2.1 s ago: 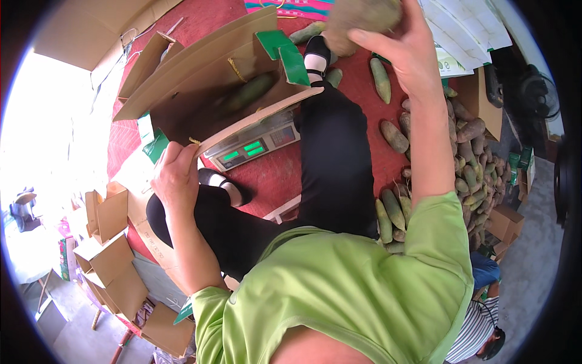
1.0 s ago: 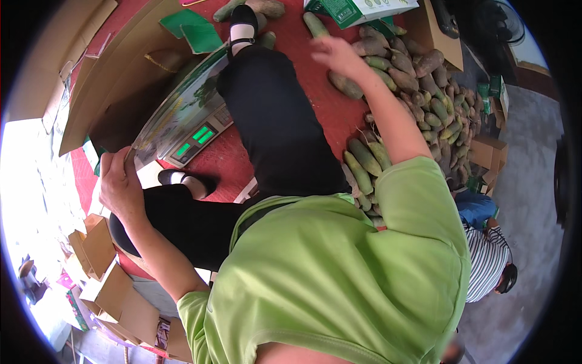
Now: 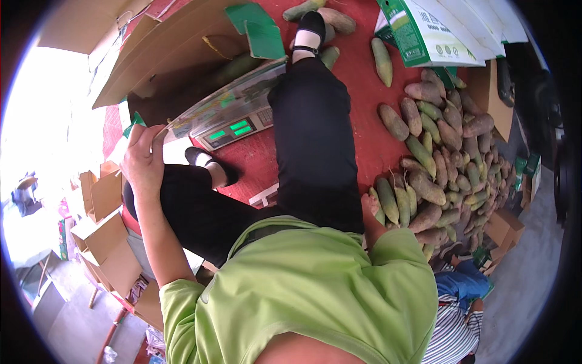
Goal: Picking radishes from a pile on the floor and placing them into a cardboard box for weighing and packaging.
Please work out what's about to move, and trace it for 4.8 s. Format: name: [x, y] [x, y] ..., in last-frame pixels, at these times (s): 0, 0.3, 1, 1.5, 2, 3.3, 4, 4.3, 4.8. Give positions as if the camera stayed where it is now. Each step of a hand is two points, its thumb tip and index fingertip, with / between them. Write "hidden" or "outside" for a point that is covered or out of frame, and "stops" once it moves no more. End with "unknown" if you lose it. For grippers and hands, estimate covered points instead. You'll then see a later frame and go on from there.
green and white cardboard box: [193, 73] [196, 73] [183, 80] [179, 78] [206, 72] [197, 70] [184, 83] [184, 85] [197, 80]
reddish-brown radish: [374, 189] [379, 163] [388, 48] [189, 64] [233, 79] stops
green radish with thin root: [402, 206] [402, 206] [402, 206] [402, 206] [402, 206] [408, 200] [200, 22] [170, 82] hidden
left hand: [160, 132]/[160, 128] [167, 131]/[167, 125] [170, 135]/[169, 130] [169, 133]/[170, 129] [165, 135]/[166, 128] [169, 132]/[169, 128] [172, 131]/[171, 132] [175, 130]/[171, 128] [164, 128]/[165, 123]
right hand: [358, 202]/[365, 197] [359, 199]/[368, 195] [400, 71]/[433, 30] [188, 83]/[177, 39] [305, 29]/[304, 11] [410, 178]/[408, 178] outside [156, 50]/[159, 53] [393, 76]/[389, 72]

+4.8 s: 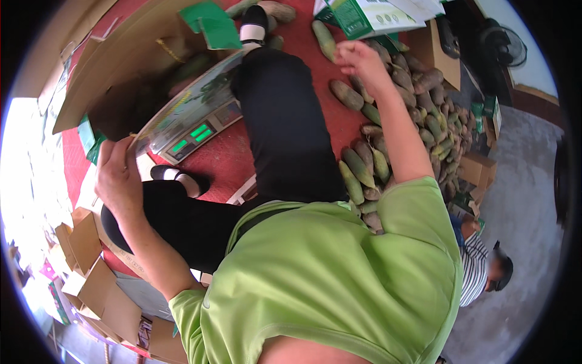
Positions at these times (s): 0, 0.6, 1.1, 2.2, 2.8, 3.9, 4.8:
green and white cardboard box: [156, 86] [163, 76] [157, 81] [145, 87] [150, 87] [154, 81] hidden
long yellow-green radish: [380, 164] [369, 160] [370, 160] outside [157, 96] stops
dark green radish: [357, 167] [357, 167] [357, 167] [357, 167] [357, 167] [357, 167] [355, 144]
left hand: [130, 145]/[130, 138] [125, 143]/[122, 140] [127, 146]/[127, 139] [137, 141]/[136, 142] [134, 144]/[133, 139] [123, 159]/[121, 150] unknown
right hand: [341, 50]/[336, 47] [368, 152]/[371, 145] [368, 155]/[369, 155] outside [177, 13]/[171, 8] [356, 185]/[370, 176] [357, 139]/[353, 142]

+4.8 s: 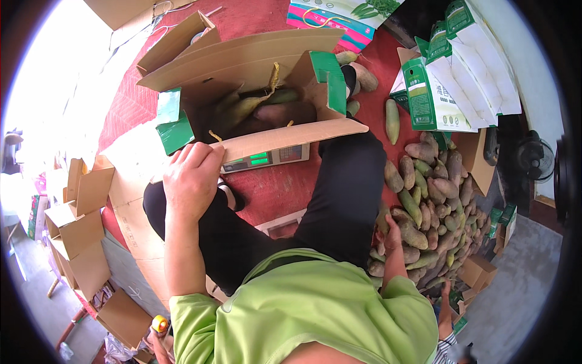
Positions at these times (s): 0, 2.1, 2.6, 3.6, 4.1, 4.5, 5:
green and white cardboard box: hidden [262, 96] [265, 94] [255, 107] [255, 111] [260, 103] [264, 108]
dark green radish: [383, 221] [279, 97] [279, 97] [279, 97] hidden hidden hidden
large pale green radish: hidden [377, 221] [375, 211] [391, 95] [278, 95] stops
right hand: [386, 217]/[381, 219] [348, 212]/[348, 208] [369, 219]/[383, 214] [419, 140]/[414, 109] [352, 88]/[350, 61] [387, 186]/[391, 184] [376, 219]/[390, 219]

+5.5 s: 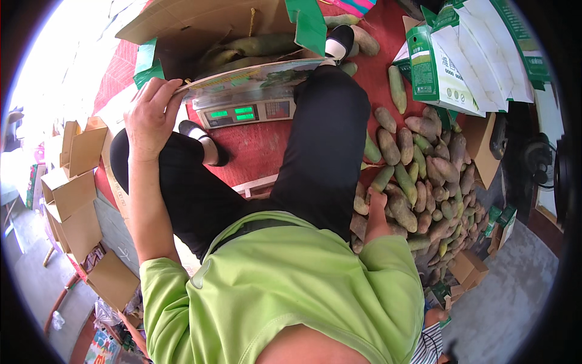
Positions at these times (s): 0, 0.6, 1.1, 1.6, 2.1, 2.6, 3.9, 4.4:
green and white cardboard box: [232, 50] [223, 44] [215, 51] [212, 46] [210, 38] [222, 42] [96, 104] [115, 213]
green radish with yellowish tip: [382, 179] [389, 178] [399, 154] [402, 48] [173, 47] stops
left hand: [182, 92]/[179, 83] [177, 87]/[171, 68] [174, 87]/[165, 72] [174, 89]/[167, 74] [177, 90]/[172, 76] [150, 88]/[139, 75] [86, 156]/[84, 158] [111, 249]/[111, 249]
right hand: [369, 189]/[381, 191] [397, 183]/[392, 187] [414, 166]/[408, 167] [458, 96]/[443, 81] outside outside [108, 37]/[113, 27] [119, 184]/[118, 180]

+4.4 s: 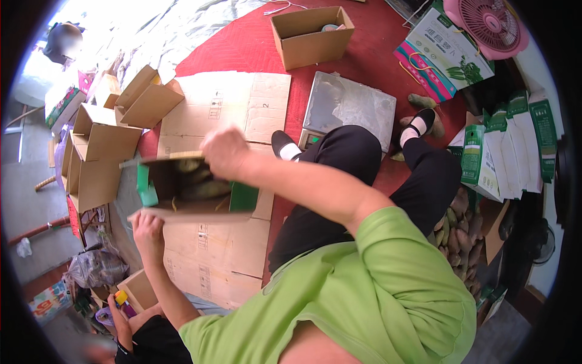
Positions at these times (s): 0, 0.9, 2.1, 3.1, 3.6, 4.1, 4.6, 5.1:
green and white cardboard box: [195, 187] [245, 237] hidden hidden hidden hidden hidden hidden
green and white cardboard box: [544, 138] [544, 138] [546, 135] hidden [453, 78] [385, 110] [376, 102] [387, 94]
left hand: [161, 222]/[160, 222] [195, 181]/[195, 177] [353, 135]/[352, 133] [404, 128]/[421, 99] [410, 118]/[374, 51] [339, 109]/[309, 71] [292, 88]/[271, 60] [296, 76]/[276, 64]
right hand: [216, 159]/[215, 155] [299, 101]/[296, 99] [541, 179]/[548, 175] unknown

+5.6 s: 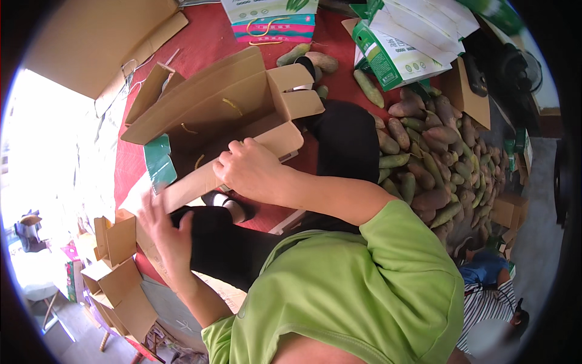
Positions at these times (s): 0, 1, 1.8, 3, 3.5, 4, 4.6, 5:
green and white cardboard box: [223, 127] [218, 140] [214, 145] [222, 142] [215, 143] [218, 142] [220, 145] [230, 137]
long green radish: hidden hidden [371, 175] [364, 54] [242, 125] [249, 129] [256, 133] [261, 136]
left hand: [181, 216]/[162, 186] [180, 183]/[162, 160] [167, 201]/[148, 181] [178, 191]/[158, 177] [179, 188]/[156, 168] [173, 188]/[153, 169] [173, 190]/[153, 168] [184, 184]/[161, 162]
right hand: [231, 174]/[230, 167] [255, 165]/[243, 160] [373, 182]/[369, 173] [403, 56]/[404, 37] [234, 123]/[229, 124] [313, 72]/[305, 62] [367, 205]/[370, 185] [374, 188]/[381, 174]

